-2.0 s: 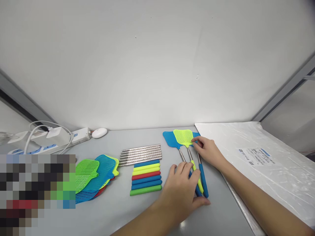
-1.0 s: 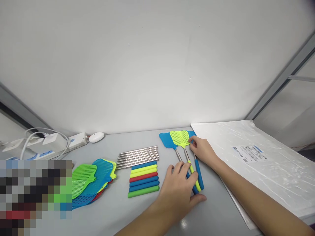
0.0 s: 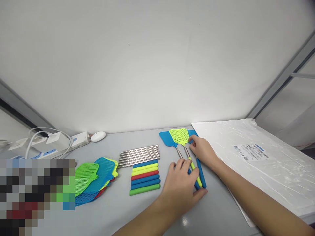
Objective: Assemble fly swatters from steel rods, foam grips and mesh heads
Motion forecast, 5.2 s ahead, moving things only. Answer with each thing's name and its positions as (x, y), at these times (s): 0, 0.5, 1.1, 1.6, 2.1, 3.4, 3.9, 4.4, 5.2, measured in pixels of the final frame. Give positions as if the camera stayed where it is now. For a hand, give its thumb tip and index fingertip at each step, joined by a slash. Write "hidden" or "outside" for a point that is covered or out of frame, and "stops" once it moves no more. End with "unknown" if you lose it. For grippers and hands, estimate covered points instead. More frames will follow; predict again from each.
green foam grip: (145, 189) (145, 189) (145, 189) (158, 187) (161, 192) (148, 202) (148, 196) (149, 199) (151, 199)
telescopic steel rod: (139, 148) (139, 148) (139, 148) (139, 148) (143, 148) (143, 231) outside outside (121, 225)
left hand: (208, 191)/(199, 173) (210, 193)/(199, 174) (184, 190)/(176, 181) (136, 223)/(133, 212) (137, 221)/(132, 209) outside/(130, 235) (137, 223)/(140, 219) (139, 223)/(142, 222) (137, 223)/(139, 227)
right hand: (194, 144)/(189, 142) (193, 144)/(189, 142) (185, 153)/(184, 150) (135, 154)/(139, 155) (126, 150)/(130, 151) unknown

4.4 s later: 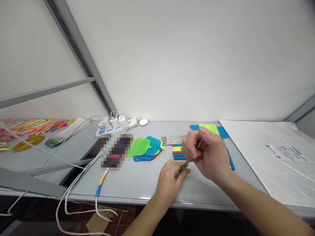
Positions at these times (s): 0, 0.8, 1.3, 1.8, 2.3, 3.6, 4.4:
green foam grip: (182, 169) (183, 170) (183, 177) (182, 180) (182, 178) (153, 168) (186, 170)
telescopic steel rod: (194, 152) (186, 160) (187, 158) (185, 159) (185, 154) (136, 155) (192, 148)
green mesh swatter head: (139, 147) (139, 147) (139, 147) (139, 147) (139, 147) (137, 136) (213, 127)
left hand: (188, 170)/(189, 170) (185, 171)/(186, 174) (185, 173)/(186, 174) (182, 175)/(186, 174) (184, 171)/(188, 171) (131, 163)/(145, 172) (193, 139)/(196, 154)
right hand: (197, 128)/(195, 157) (182, 140)/(181, 153) (177, 151)/(177, 161) (174, 154)/(175, 165) (175, 150)/(175, 160) (130, 132)/(134, 131) (223, 123)/(227, 134)

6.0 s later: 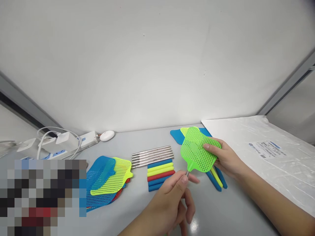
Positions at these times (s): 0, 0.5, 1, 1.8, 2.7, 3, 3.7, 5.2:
green foam grip: hidden outside (175, 195) (193, 178) (202, 182) (206, 186) hidden outside
telescopic steel rod: (188, 175) (175, 171) (163, 166) (175, 168) (175, 166) (178, 168) (174, 178) (122, 228)
green mesh swatter head: (199, 151) (197, 155) (142, 133) (144, 147) (134, 142) (135, 141) (61, 143) hidden
left hand: (187, 175)/(199, 183) (186, 175)/(190, 198) (156, 152)/(166, 154) (155, 153)/(166, 152) (154, 150)/(159, 147) (163, 155)/(168, 153) (115, 152)/(123, 153) outside
right hand: (203, 145)/(198, 142) (200, 149)/(198, 151) (187, 178)/(180, 170) (185, 181)/(177, 175) (189, 169)/(193, 185) (190, 170)/(189, 187) (216, 196)/(230, 208) (244, 209)/(245, 198)

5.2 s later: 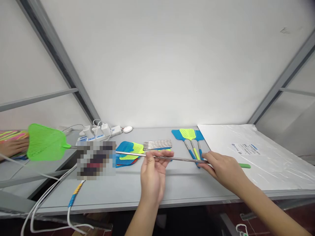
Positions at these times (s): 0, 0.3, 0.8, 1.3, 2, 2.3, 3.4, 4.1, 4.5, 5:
green foam grip: (236, 165) hidden hidden hidden hidden hidden (201, 151) (195, 146) (195, 150) (194, 156)
telescopic steel rod: (143, 155) (140, 151) (146, 148) (149, 147) (169, 159) (168, 158) (196, 139) (192, 140) (189, 140) (185, 141)
green mesh swatter head: (47, 143) (42, 126) (49, 128) (85, 120) (136, 146) (147, 144) (192, 129) (189, 131) (186, 131) (186, 131)
left hand: (150, 152)/(161, 156) (129, 142)/(137, 150) (144, 143)/(153, 145) (180, 154)/(190, 156) (147, 149)/(160, 152) (159, 151)/(172, 156) (170, 148)/(172, 152) (170, 151)/(171, 155) (165, 147)/(163, 152) (159, 162)/(157, 164)
right hand: (201, 163)/(206, 163) (210, 164)/(218, 168) (218, 165)/(224, 168) (185, 165)/(190, 168) (180, 167)/(187, 176) (172, 165)/(179, 177) (201, 148)/(202, 149) (197, 149)/(200, 154) (184, 140)/(185, 141) (156, 139)/(156, 141)

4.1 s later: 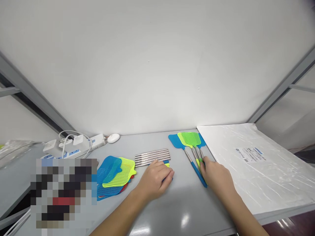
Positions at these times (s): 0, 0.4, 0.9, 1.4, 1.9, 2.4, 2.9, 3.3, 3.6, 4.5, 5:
green foam grip: (201, 162) (203, 169) (205, 180) stops
blue foam grip: (163, 184) (163, 184) (162, 186) (160, 187) (151, 192) (174, 183) (172, 185) (171, 188) (171, 188) (170, 190) (169, 193)
telescopic steel rod: (152, 151) (152, 151) (151, 154) (160, 135) (186, 143) (192, 159) (189, 159) (190, 158) (189, 160) (180, 169) (178, 171)
left hand: (171, 173)/(172, 178) (165, 169)/(163, 174) (158, 189)/(155, 190) (155, 193)/(153, 191) (151, 177)/(152, 175) (182, 184)/(179, 191) (180, 185)/(174, 191) (179, 189)/(174, 196) (180, 188)/(174, 195) (179, 187)/(183, 186) (167, 193)/(168, 177)
right hand: (202, 162)/(205, 168) (187, 156)/(188, 155) (151, 152)/(152, 153) (159, 138)/(160, 138) (185, 148)/(186, 145) (190, 149)/(189, 158) (188, 153)/(186, 161) (187, 155)/(185, 161) (183, 158)/(182, 164) (176, 169)/(170, 171) (170, 167)/(174, 185)

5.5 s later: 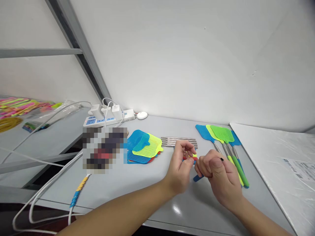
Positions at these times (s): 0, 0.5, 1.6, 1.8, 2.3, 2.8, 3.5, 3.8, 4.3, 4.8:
blue foam grip: (198, 178) (199, 179) (183, 183) (183, 184) (183, 185) (184, 184) (186, 183) (187, 181) (199, 156) (204, 156)
telescopic steel rod: (217, 162) (215, 159) (168, 178) (168, 179) (167, 181) (169, 181) (171, 179) (173, 176) (186, 145) (188, 144)
blue mesh swatter head: (137, 140) (137, 140) (137, 140) (137, 140) (144, 141) (148, 138) (143, 124) (142, 121) (166, 120) (170, 123)
left hand: (191, 158)/(193, 149) (180, 141)/(186, 139) (158, 131)/(148, 124) (158, 130)/(147, 123) (156, 128)/(147, 125) (160, 140)/(154, 128) (152, 127)/(150, 124) (147, 125)/(150, 120) (167, 131)/(179, 121) (173, 134)/(181, 124)
right hand: (212, 157)/(209, 173) (210, 158)/(208, 175) (174, 183)/(175, 188) (174, 185)/(175, 188) (174, 187)/(175, 188) (176, 186)/(175, 189) (177, 185)/(176, 187) (178, 181)/(177, 184) (195, 155)/(190, 152) (197, 153)/(193, 149)

